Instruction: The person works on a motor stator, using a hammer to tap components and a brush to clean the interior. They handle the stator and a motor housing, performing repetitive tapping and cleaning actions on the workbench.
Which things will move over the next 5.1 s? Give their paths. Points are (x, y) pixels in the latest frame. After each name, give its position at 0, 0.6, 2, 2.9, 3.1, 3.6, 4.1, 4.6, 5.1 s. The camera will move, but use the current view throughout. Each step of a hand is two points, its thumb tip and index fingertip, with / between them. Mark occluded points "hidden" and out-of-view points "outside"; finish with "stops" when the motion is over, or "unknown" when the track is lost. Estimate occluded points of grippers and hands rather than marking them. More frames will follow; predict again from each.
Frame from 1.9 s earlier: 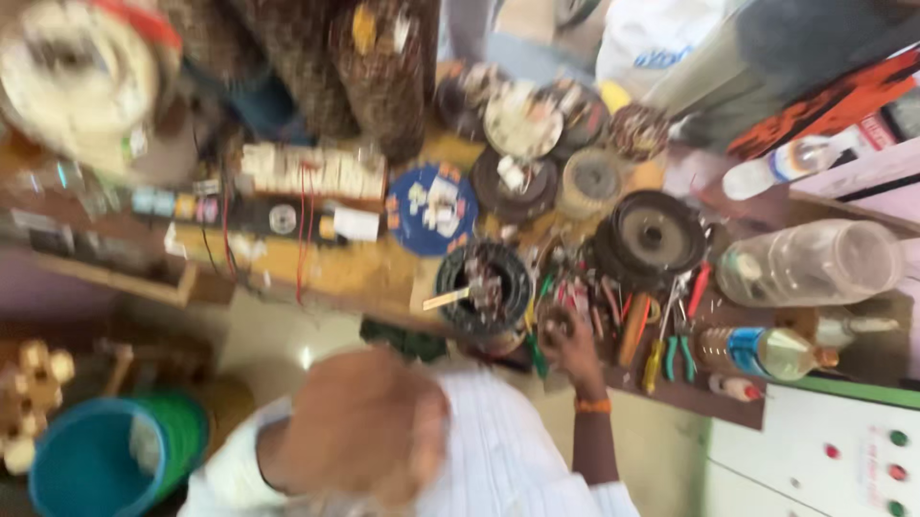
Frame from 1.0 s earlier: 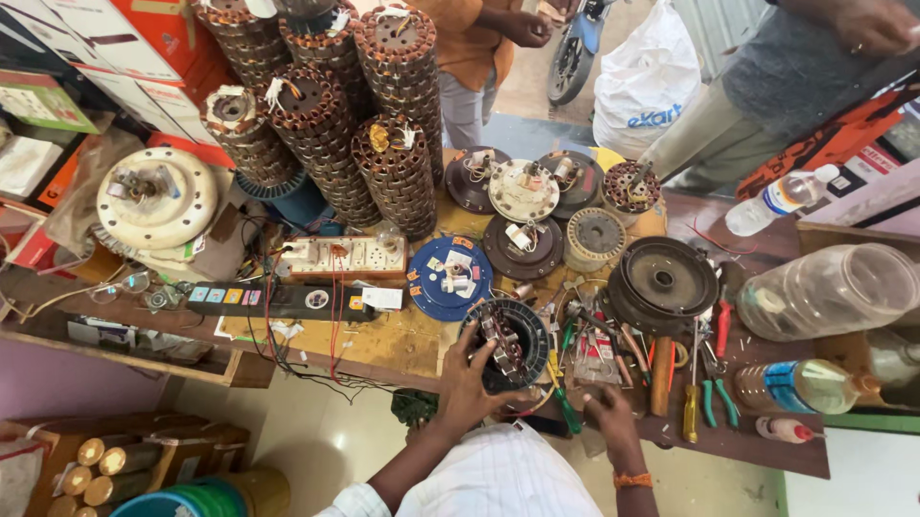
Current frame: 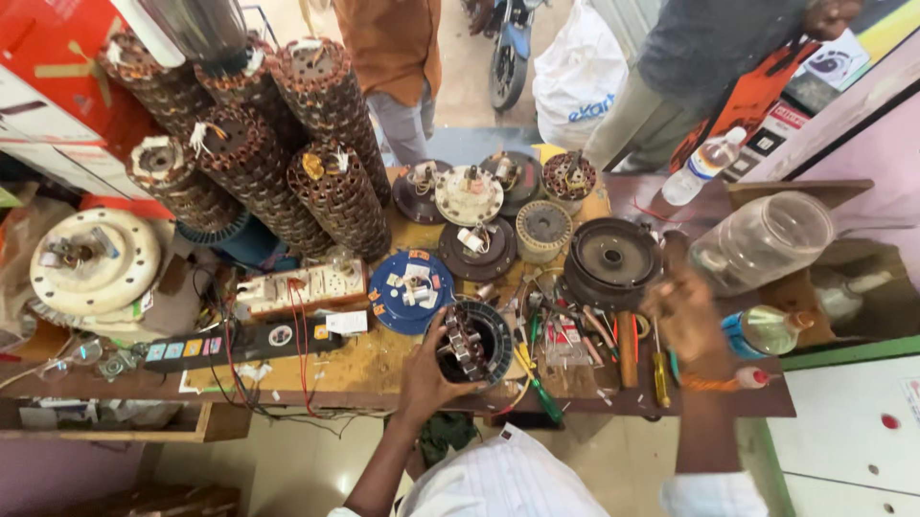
copper-wound stator with shaft: (464, 345) (479, 324) (470, 324) (472, 328) (468, 330) (464, 329) (463, 333) (473, 329) (474, 328)
small dark cleaning brush: hidden hidden hidden hidden hidden (495, 309) (495, 335) (501, 320) hidden
left hand: (482, 384)/(445, 314) (491, 365)/(454, 294) (485, 357)/(434, 274) (482, 379)/(452, 294) (486, 376)/(452, 297) (487, 371)/(442, 295) (483, 370)/(442, 295) (488, 372)/(453, 296) (491, 369)/(450, 300)
right hand: (661, 286)/(661, 269) (543, 374)/(537, 370) (571, 350)/(566, 342) (554, 363)/(550, 352) (560, 344)/(560, 329) (482, 314)/(485, 305) (480, 325)/(489, 323) (485, 317)/(490, 310) (499, 348)/(513, 346)

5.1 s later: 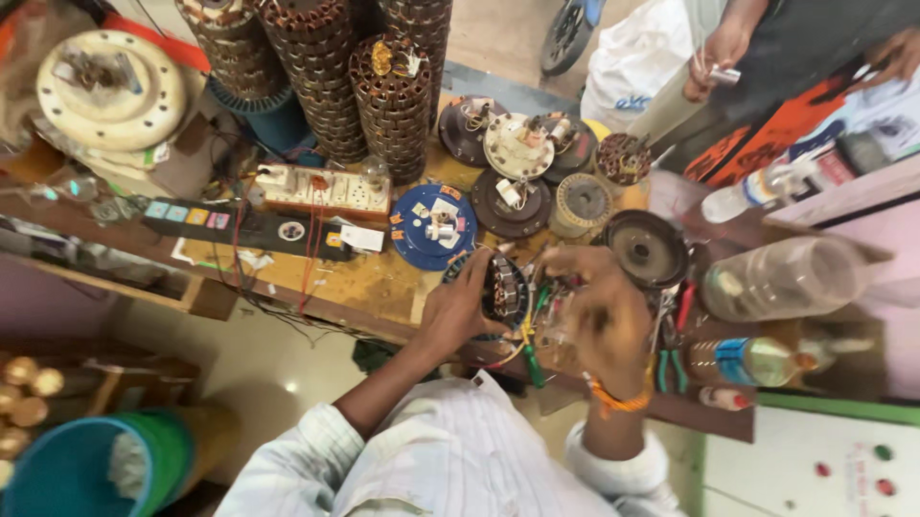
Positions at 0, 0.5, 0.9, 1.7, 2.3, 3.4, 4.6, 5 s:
copper-wound stator with shaft: (502, 287) (493, 291) (487, 295) (502, 292) (497, 291) (481, 293) (495, 286) (498, 291)
small dark cleaning brush: hidden hidden hidden hidden hidden (757, 284) (534, 291) (522, 272)
left hand: (501, 333)/(483, 253) (478, 312)/(473, 264) (489, 328)/(485, 245) (503, 341)/(487, 252) (500, 336)/(479, 250) (491, 339)/(465, 260) (488, 337)/(494, 244) (497, 332)/(486, 245)
right hand: (547, 313)/(561, 315) (440, 335)/(444, 307) (467, 310)/(474, 294) outside (534, 326)/(523, 321) (795, 285)/(785, 277) (522, 293)/(523, 278) (510, 274)/(520, 272)

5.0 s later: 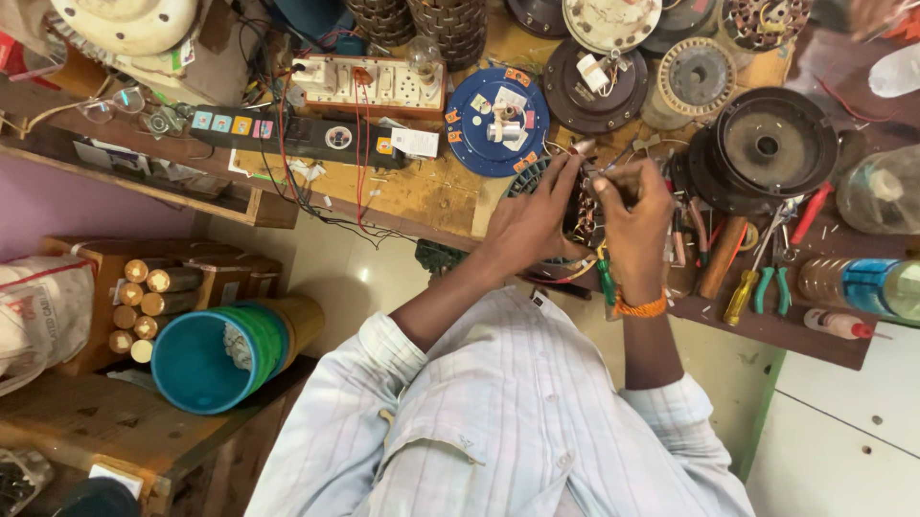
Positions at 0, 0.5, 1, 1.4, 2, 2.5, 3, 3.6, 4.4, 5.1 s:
copper-wound stator with shaft: (582, 210) (586, 207) (600, 184) (590, 209) (583, 209) (574, 209) (583, 203) (575, 216) (579, 210) (587, 211)
small dark cleaning brush: (615, 187) (615, 189) hidden hidden hidden (627, 260) (649, 226) (609, 192) (626, 234) (617, 176)
left hand: (577, 258)/(570, 151) (578, 259)/(572, 152) (593, 242)/(587, 146) (590, 259)/(579, 154) (585, 261)/(576, 152) (570, 266)/(566, 154) (571, 257)/(574, 154) (544, 236)/(577, 151) (576, 261)/(563, 147) (582, 261)/(569, 158)
right hand: (599, 188)/(612, 186) (604, 192)/(616, 196) (577, 229)/(602, 224) (595, 265)/(617, 265) (885, 138)/(898, 143) (637, 252)/(638, 241) (626, 222)/(635, 218) (585, 185)/(604, 172) (603, 203)/(612, 203) (601, 168)/(617, 163)

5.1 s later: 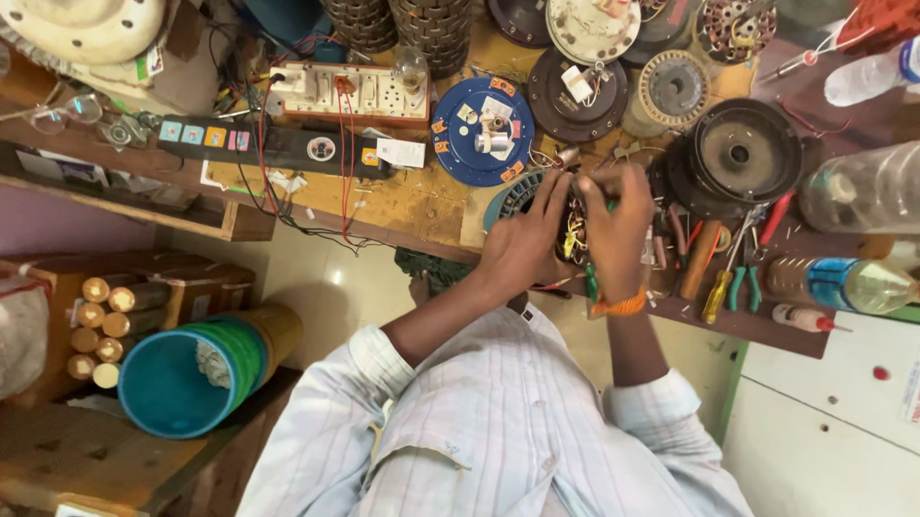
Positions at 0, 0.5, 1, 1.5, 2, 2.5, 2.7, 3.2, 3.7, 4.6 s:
copper-wound stator with shaft: (574, 227) (570, 231) (568, 233) (572, 221) (569, 208) (569, 223) (571, 219) (565, 212) (529, 201) (529, 201)
dark round motor housing cover: (745, 151) (745, 151) (745, 151) (745, 151) (745, 151) (745, 151) (745, 151) (745, 151) (745, 151) (796, 58)
small dark cleaning brush: (601, 194) (608, 229) (606, 265) (606, 258) (599, 244) (601, 212) (603, 195) (588, 267) (651, 212) hidden
left hand: (570, 275)/(556, 178) (565, 277)/(555, 175) (554, 263)/(555, 173) (561, 268)/(561, 169) (571, 255)/(553, 160) (554, 269)/(567, 167) (562, 269)/(573, 162) (559, 259)/(558, 154) (537, 278)/(506, 181) (423, 247)/(423, 239)
right hand: (586, 186)/(601, 182) (585, 210)/(593, 215) (587, 231)/(599, 238) (594, 232)/(606, 233) (581, 221)/(593, 222) (587, 201)/(599, 201) (586, 185)/(601, 190) (583, 237)/(590, 242) (670, 201)/(666, 206) (758, 77)/(791, 67)

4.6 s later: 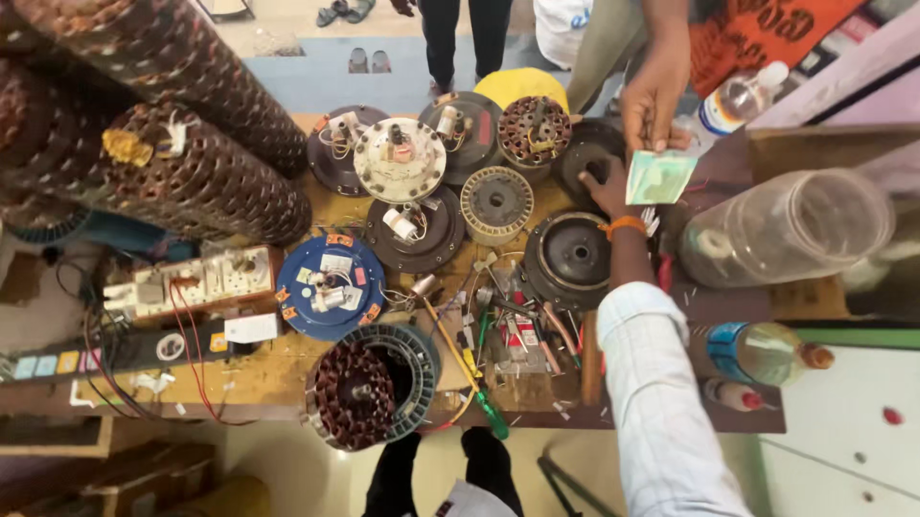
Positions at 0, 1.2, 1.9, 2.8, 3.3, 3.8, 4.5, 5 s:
dark round motor housing cover: (594, 158) (570, 147) (577, 183) hidden hidden (526, 169) (596, 118) (589, 171)
folded green banknote: (658, 177) (684, 192) outside outside hidden hidden hidden hidden
left hand: (255, 459)/(264, 443) (668, 209)/(656, 192) (424, 516)/(423, 454) outside outside (25, 431)/outside (251, 425)/(259, 435) (265, 469)/(285, 466)
right hand: (578, 175)/(605, 158) (553, 194)/(575, 166) (569, 194)/(569, 167) (491, 274)/(487, 245) unknown

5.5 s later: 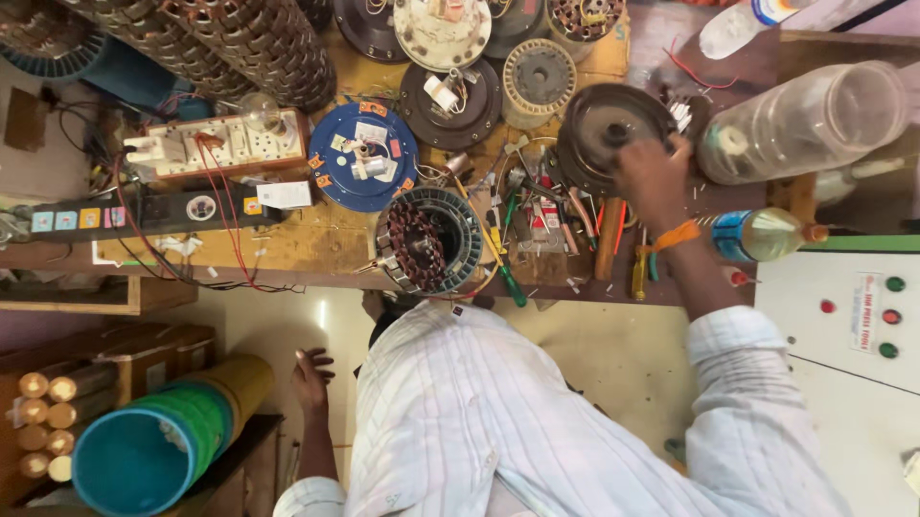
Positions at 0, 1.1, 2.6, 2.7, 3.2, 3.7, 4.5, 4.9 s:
left hand: (299, 345)/(326, 345) (341, 338)/(343, 337) (343, 312)/(342, 314) (340, 313)/(338, 314) (348, 313)/(348, 313) (347, 327)/(347, 324) (328, 338)/(327, 335) (334, 322)/(333, 306)
right hand: (619, 172)/(624, 164) (629, 330)/(635, 300) (637, 247)/(634, 221) (614, 212)/(601, 214) (619, 239)/(607, 235) (612, 259)/(605, 259) (563, 243)/(569, 243) (527, 238)/(533, 208)

